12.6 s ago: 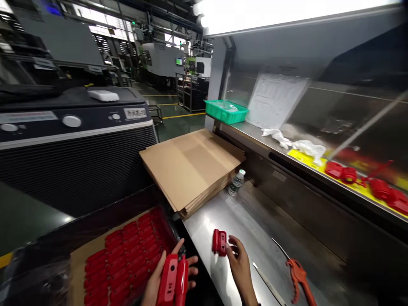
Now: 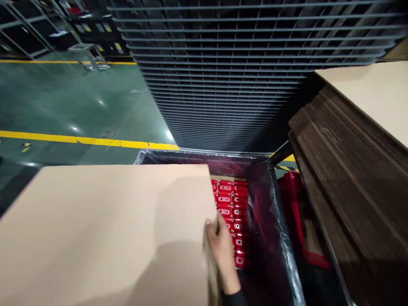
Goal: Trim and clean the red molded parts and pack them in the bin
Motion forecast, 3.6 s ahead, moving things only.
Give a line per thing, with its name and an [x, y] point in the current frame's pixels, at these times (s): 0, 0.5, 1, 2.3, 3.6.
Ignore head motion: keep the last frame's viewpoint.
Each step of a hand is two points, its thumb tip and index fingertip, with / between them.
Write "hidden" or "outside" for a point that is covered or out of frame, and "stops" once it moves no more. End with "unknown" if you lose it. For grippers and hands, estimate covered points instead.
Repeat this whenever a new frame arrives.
cardboard sheet: [108, 242] [195, 224] [202, 223] [199, 217] [198, 217]
right hand: [213, 222]/[219, 207] [229, 222]/[233, 210] [224, 222]/[227, 211] unknown

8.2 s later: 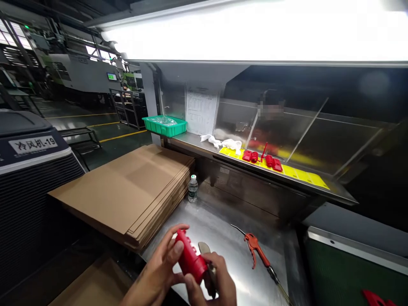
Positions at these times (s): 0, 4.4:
red molded part: [191, 257] [221, 259]
left hand: [182, 230]/[188, 226] [227, 230]/[237, 227]

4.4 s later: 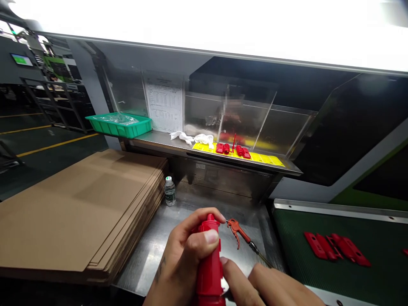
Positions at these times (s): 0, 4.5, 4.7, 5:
red molded part: [209, 263] [165, 217] [178, 223] [191, 234]
left hand: [212, 231]/[220, 223] [134, 205]/[169, 195] [161, 205]/[182, 205] [185, 214]/[196, 218]

